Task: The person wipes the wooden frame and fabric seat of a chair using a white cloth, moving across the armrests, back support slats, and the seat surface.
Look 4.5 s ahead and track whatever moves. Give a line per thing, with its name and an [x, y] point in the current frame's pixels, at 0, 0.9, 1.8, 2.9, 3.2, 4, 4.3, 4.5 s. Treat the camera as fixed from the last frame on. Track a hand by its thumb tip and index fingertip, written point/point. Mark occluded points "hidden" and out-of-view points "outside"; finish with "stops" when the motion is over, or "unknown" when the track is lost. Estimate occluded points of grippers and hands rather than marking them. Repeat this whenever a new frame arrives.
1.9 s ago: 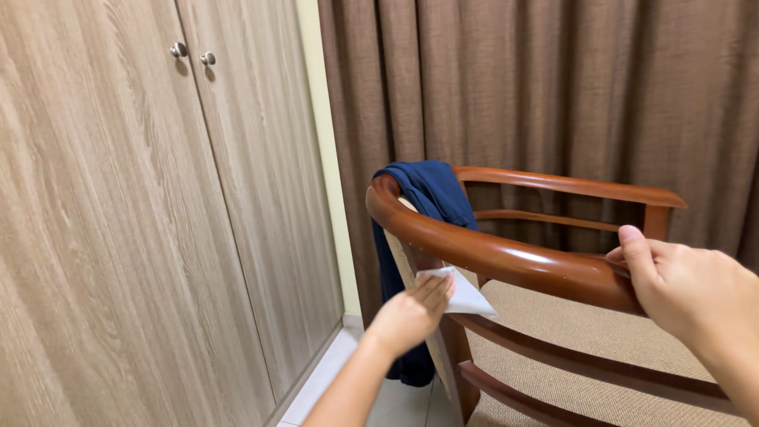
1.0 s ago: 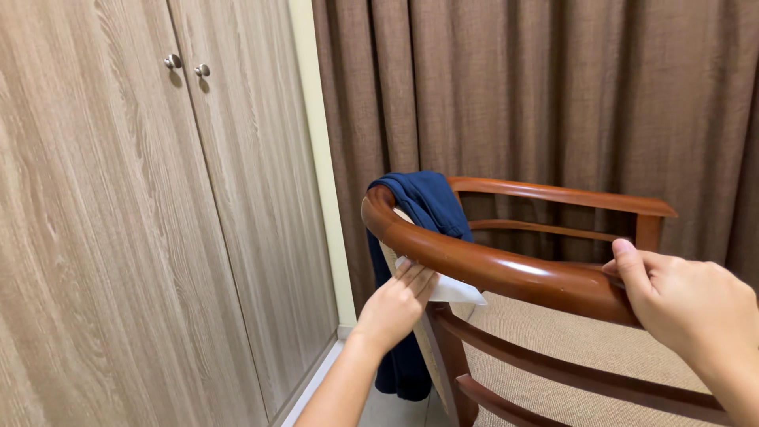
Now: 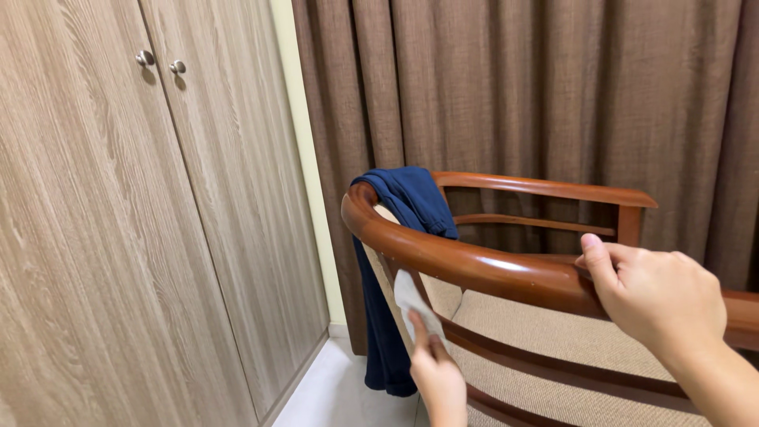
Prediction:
white cloth: [414, 304] [405, 220] [500, 217] [509, 279] [502, 251] [508, 287] [466, 289] [464, 305]
left hand: [435, 336]/[415, 304] [389, 228]/[393, 218] [495, 227]/[492, 235] [507, 282]/[498, 277] [508, 256]/[499, 247] [461, 260]/[466, 233] [466, 274]/[464, 246] [485, 323]/[467, 286]
right hand: [589, 243]/[590, 264] [590, 246]/[594, 269] [543, 248]/[548, 277] [530, 266]/[528, 281] [514, 263]/[501, 271] [511, 293]/[516, 289] [473, 293]/[470, 302] [476, 325]/[468, 317]

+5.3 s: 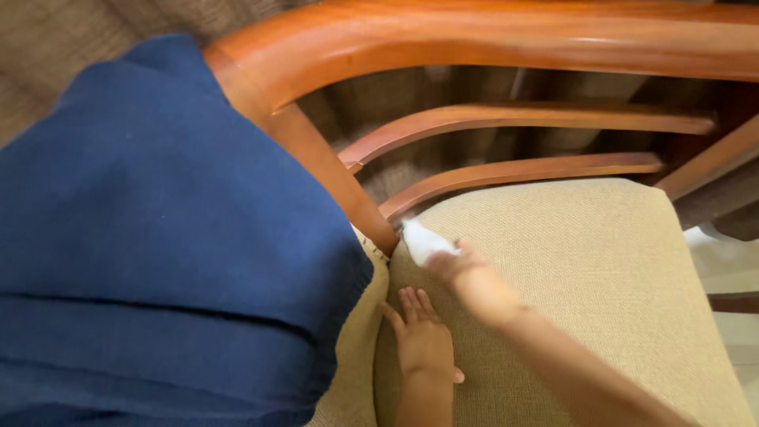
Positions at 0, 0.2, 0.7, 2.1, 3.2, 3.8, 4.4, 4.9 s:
white cloth: [426, 243] [452, 227] [547, 216] [734, 292] [532, 254] [480, 252] [570, 277] [575, 230]
left hand: [455, 383]/[421, 297] [457, 381]/[420, 292] [456, 386]/[427, 301] [448, 370]/[413, 278] [529, 286]/[525, 265] [472, 297]/[473, 282] [548, 310]/[558, 294] [570, 260]/[568, 251]
right hand: [444, 269]/[426, 257] [467, 271]/[449, 253] [568, 245]/[562, 224] [716, 332]/[710, 303] [633, 344]/[632, 301] [630, 347]/[625, 302] [624, 346]/[624, 302] [632, 353]/[633, 307]

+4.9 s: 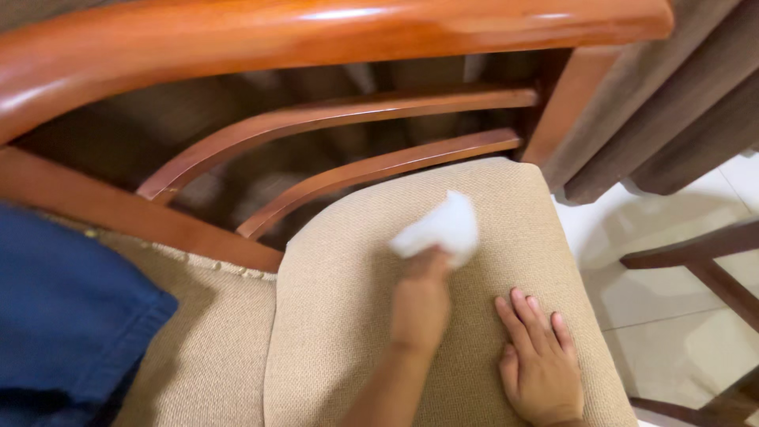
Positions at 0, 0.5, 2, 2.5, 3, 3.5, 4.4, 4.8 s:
white cloth: [442, 229] [519, 207] [327, 224] [534, 247] [282, 294] [516, 256] [555, 238] [508, 210]
left hand: [439, 260]/[441, 250] [500, 240]/[514, 229] [347, 244]/[341, 232] [516, 287]/[528, 267] [282, 333]/[277, 320] [495, 300]/[499, 277] [525, 260]/[540, 253] [483, 244]/[497, 227]
right hand: [510, 344]/[504, 297] [502, 348]/[498, 303] [509, 353]/[502, 308] [509, 354]/[505, 315] [507, 353]/[501, 309] [505, 356]/[506, 313] [498, 359]/[494, 322] [495, 358]/[490, 315]

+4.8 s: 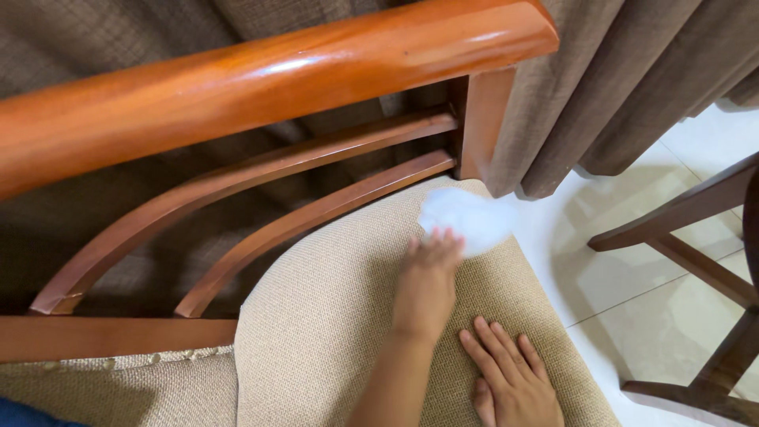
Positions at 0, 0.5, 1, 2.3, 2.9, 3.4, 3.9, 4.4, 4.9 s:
white cloth: [466, 219] [260, 345] [389, 315] [505, 366] outside [481, 376] [270, 344] [556, 309] [409, 231]
left hand: [448, 260]/[459, 239] [269, 393]/[263, 373] [409, 378]/[397, 341] outside/[495, 393] outside outside/[466, 403] [303, 371]/[288, 359] [537, 366]/[555, 333] [394, 272]/[397, 249]
right hand: [482, 377]/[468, 334] [488, 378]/[473, 333] [489, 377]/[476, 330] [549, 411]/[539, 369] [565, 413]/[559, 362] [569, 417]/[564, 367] [574, 415]/[565, 363] [570, 412]/[563, 361] [569, 420]/[562, 366]

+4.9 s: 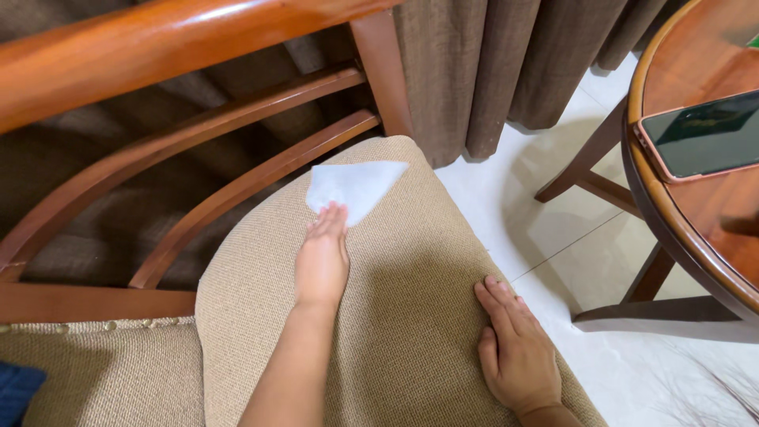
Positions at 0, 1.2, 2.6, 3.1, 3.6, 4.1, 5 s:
white cloth: [350, 190] [466, 272] [412, 275] [413, 277] [375, 241] outside [408, 146]
left hand: [339, 228]/[342, 208] [492, 336]/[454, 280] unknown
right hand: [489, 329]/[481, 285] [476, 339]/[474, 303] [433, 298]/[403, 298] [420, 303]/[395, 294] [394, 252]/[379, 260] outside [415, 154]/[387, 156]

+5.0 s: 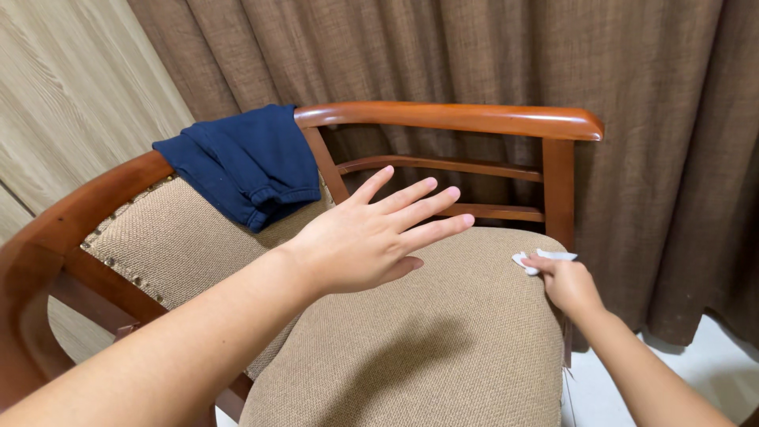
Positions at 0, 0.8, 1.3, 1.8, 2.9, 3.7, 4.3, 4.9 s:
white cloth: [541, 260] [470, 250] [351, 303] [299, 368] [497, 272] [535, 270] [541, 266] [534, 263]
left hand: [418, 270]/[467, 219] [361, 249]/[395, 199] [329, 212]/[356, 155] [332, 218]/[360, 166] [350, 216]/[375, 162] [356, 217]/[382, 171] [351, 223]/[381, 175] [353, 228]/[378, 188]
right hand: [542, 267]/[523, 258] [471, 264]/[460, 260] [348, 315]/[361, 317] [308, 372]/[297, 380] [500, 287]/[484, 284] [536, 289]/[518, 276] [544, 283]/[526, 269] [538, 275]/[517, 262]

